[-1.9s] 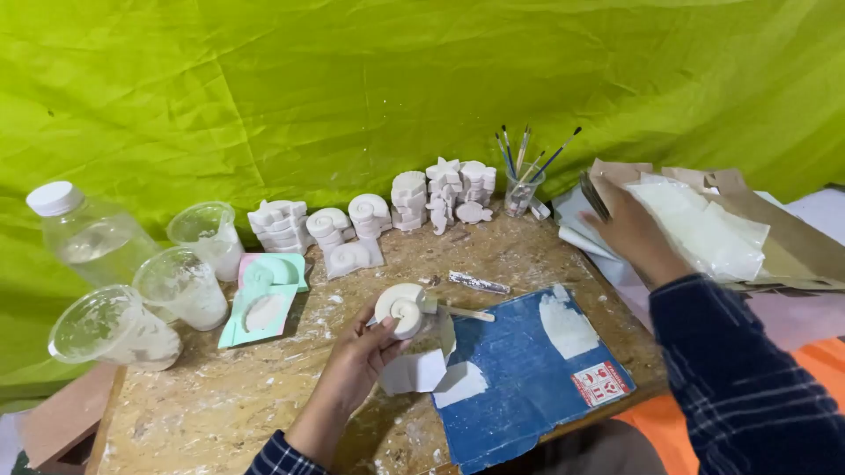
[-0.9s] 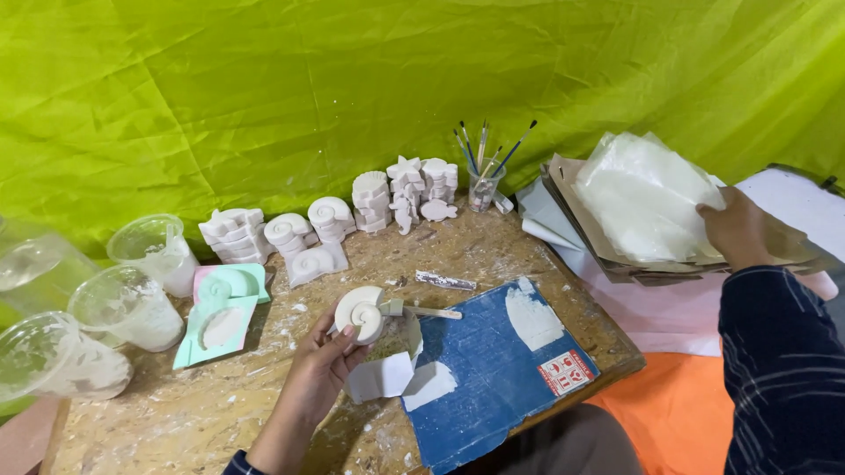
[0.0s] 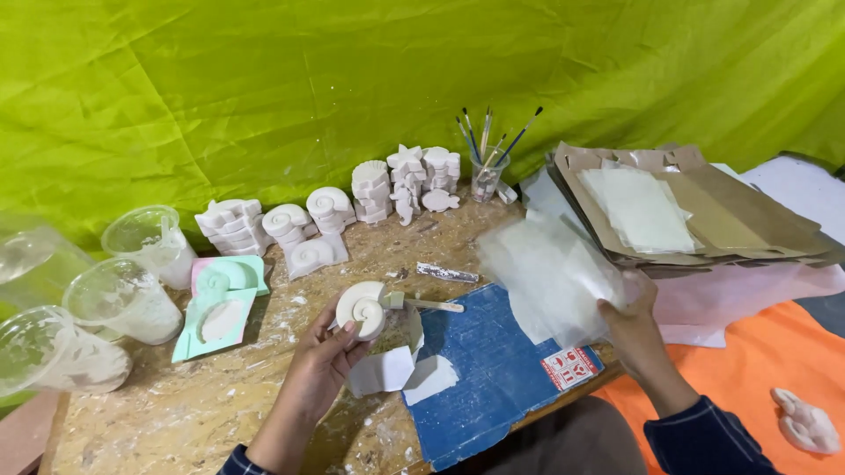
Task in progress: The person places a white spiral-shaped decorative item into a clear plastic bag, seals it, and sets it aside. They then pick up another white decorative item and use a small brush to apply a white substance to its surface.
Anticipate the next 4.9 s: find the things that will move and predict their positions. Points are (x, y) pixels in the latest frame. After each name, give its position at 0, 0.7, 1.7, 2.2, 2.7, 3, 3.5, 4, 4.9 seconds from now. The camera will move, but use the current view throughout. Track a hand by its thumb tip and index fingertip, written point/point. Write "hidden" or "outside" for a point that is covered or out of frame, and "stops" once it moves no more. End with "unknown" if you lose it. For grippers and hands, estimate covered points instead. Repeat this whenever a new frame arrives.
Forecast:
white spiral plaster shell: (362, 309) (362, 310) (347, 308) (339, 307) (365, 323) (381, 334) (383, 326) (388, 324) (396, 310)
stack of clear plastic bags: (554, 274) (544, 290) stops
single clear plastic bag: hidden hidden (352, 329) (368, 247) (361, 346) (386, 369) stops
left hand: (354, 329)/(345, 291) (354, 328)/(345, 293) (275, 315)/(338, 299) (288, 305)/(343, 315) (336, 317)/(339, 326) (370, 345)/(377, 355) (369, 343)/(377, 347) (377, 344)/(386, 355) (371, 343)/(381, 341)
right hand: (607, 302)/(630, 273) (602, 322)/(609, 310) (382, 369)/(360, 324) (402, 310)/(393, 244) (413, 428)/(384, 410) (412, 283)/(404, 265) (399, 298)/(383, 293) (395, 310)/(378, 298) (403, 294)/(388, 287)

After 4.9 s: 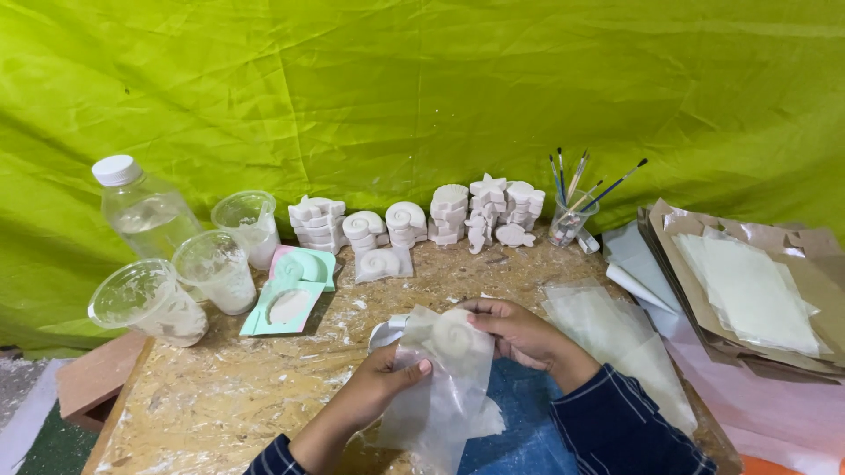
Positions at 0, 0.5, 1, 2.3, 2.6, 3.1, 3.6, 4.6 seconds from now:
white spiral plaster shell: (457, 336) (484, 288) (459, 326) (454, 339) (462, 314) (478, 300) (457, 324) (450, 338)
single clear plastic bag: (437, 388) (418, 366) (427, 362) (438, 393) (446, 393) (454, 406) (449, 411) (434, 417)
left hand: (431, 364)/(439, 364) (410, 346)/(405, 327) (404, 327)/(399, 297) (407, 332)/(404, 312) (408, 329)/(408, 329) (431, 361)/(438, 355) (425, 355)/(430, 349) (424, 345)/(419, 349)
right hand: (468, 321)/(453, 311) (496, 287)/(479, 274) (469, 320)/(455, 308) (454, 344)/(447, 322) (467, 319)/(461, 298) (491, 308)/(494, 282) (467, 330)/(467, 305) (452, 338)/(453, 317)

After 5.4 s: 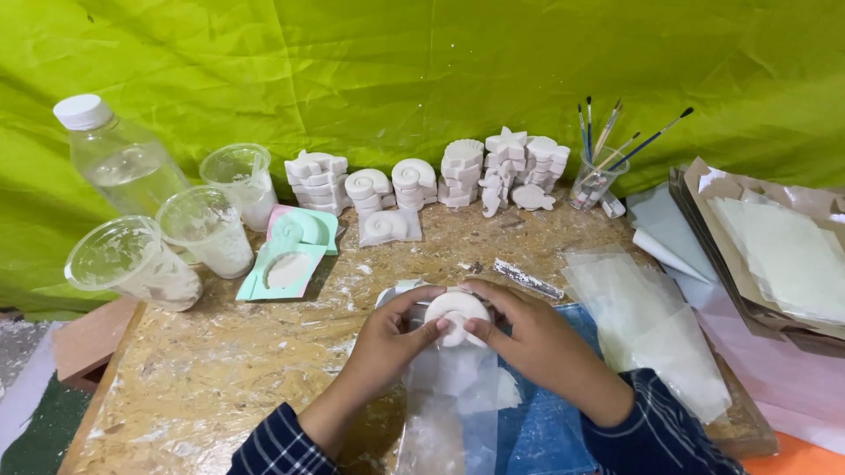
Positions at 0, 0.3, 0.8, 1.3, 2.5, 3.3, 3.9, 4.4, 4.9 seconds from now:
white spiral plaster shell: (457, 319) (468, 341) (480, 361) (479, 362) (483, 375) (448, 330) (463, 318) (458, 347) (430, 292)
single clear plastic bag: (450, 393) (439, 407) (444, 416) (451, 411) (460, 415) (464, 393) (473, 385) (439, 393) (425, 342)
left hand: (449, 325)/(447, 292) (458, 343)/(460, 311) (468, 357)/(471, 330) (460, 355)/(465, 327) (472, 368)/(475, 342) (439, 309)/(432, 301) (428, 301)/(432, 313) (420, 307)/(427, 307) (425, 300)/(414, 272)
right hand: (466, 322)/(463, 284) (486, 358)/(485, 309) (509, 385)/(515, 355) (530, 381)/(533, 360) (523, 392)/(516, 368) (488, 282)/(477, 277) (473, 309)/(476, 281) (464, 331)/(462, 308) (449, 253)/(446, 232)

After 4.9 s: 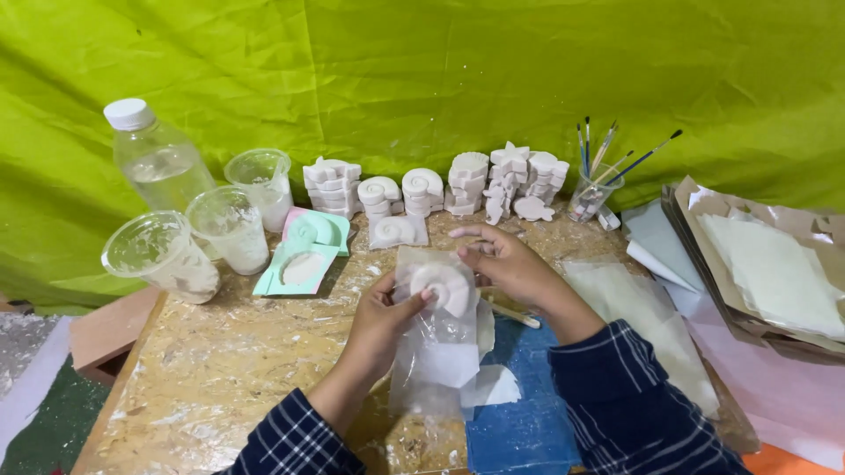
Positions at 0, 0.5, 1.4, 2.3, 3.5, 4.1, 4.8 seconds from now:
white spiral plaster shell: (441, 288) (455, 302) (475, 303) (471, 306) (490, 349) (414, 268) (417, 274)
single clear plastic bag: (434, 334) (446, 347) (477, 349) (469, 341) (475, 313) (384, 249) (385, 264)
left hand: (437, 294)/(425, 269) (446, 313)/(446, 293) (474, 350)/(475, 317) (472, 341)/(471, 313) (468, 372)/(485, 316) (419, 306)/(392, 248) (439, 302)/(391, 264)
right hand: (459, 252)/(456, 234) (454, 267)/(452, 260) (464, 259)/(465, 266) (465, 259)/(459, 243) (461, 218)/(455, 207) (459, 266)/(447, 250) (449, 282)/(438, 285)

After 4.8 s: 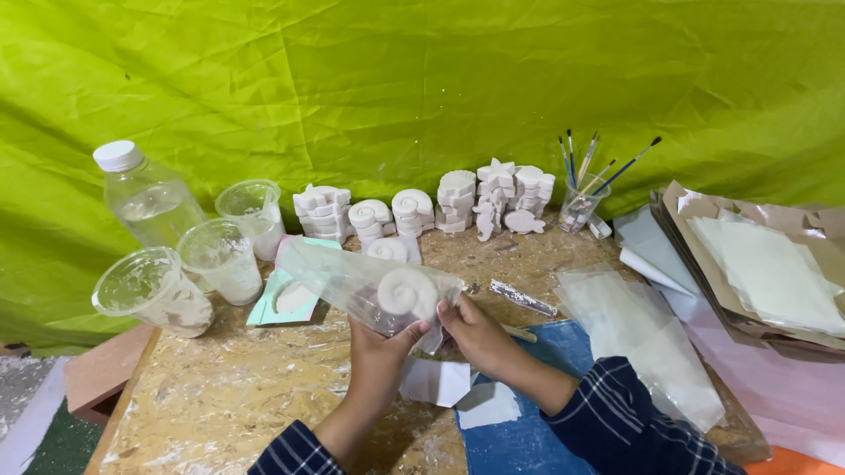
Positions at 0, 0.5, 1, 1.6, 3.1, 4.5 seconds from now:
white spiral plaster shell: (407, 296) (429, 323) (434, 297) (425, 318) (442, 313) (437, 304)
single clear plastic bag: (374, 288) (403, 296) (407, 269) (431, 274) (466, 280) (452, 295)
left hand: (428, 323)/(380, 287) (396, 301)/(412, 297) (410, 308)/(415, 285) (384, 304)/(385, 280) (425, 319)/(406, 290) (406, 307)/(410, 302)
right hand: (437, 302)/(429, 305) (428, 326)/(420, 301) (428, 321)/(450, 256) (441, 303)/(441, 277) (445, 306)/(450, 279) (445, 323)/(445, 326)

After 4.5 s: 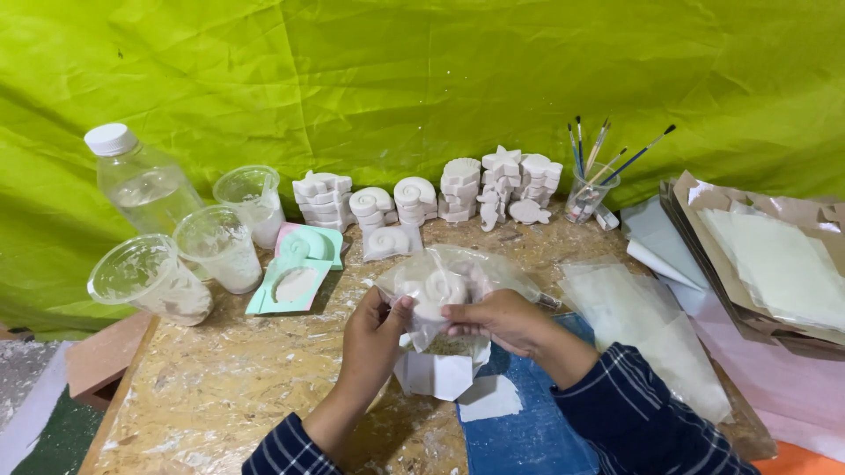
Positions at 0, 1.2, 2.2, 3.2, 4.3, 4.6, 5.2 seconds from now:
white spiral plaster shell: (440, 296) (416, 296) (431, 320) (467, 290) (434, 276) stops
single clear plastic bag: (456, 286) (455, 280) (455, 278) (463, 251) (425, 254) (429, 246) (430, 246)
left hand: (408, 298)/(412, 293) (401, 301)/(397, 289) (452, 341)/(423, 290) (433, 285)/(433, 272) (394, 254)/(403, 254) (393, 252)/(403, 252) (422, 265)/(420, 254)
right hand: (448, 315)/(448, 318) (456, 286)/(448, 264) (469, 271)/(462, 281) (495, 219)/(481, 216) (460, 262)/(456, 250) (452, 249)/(457, 246) (454, 237)/(446, 240)

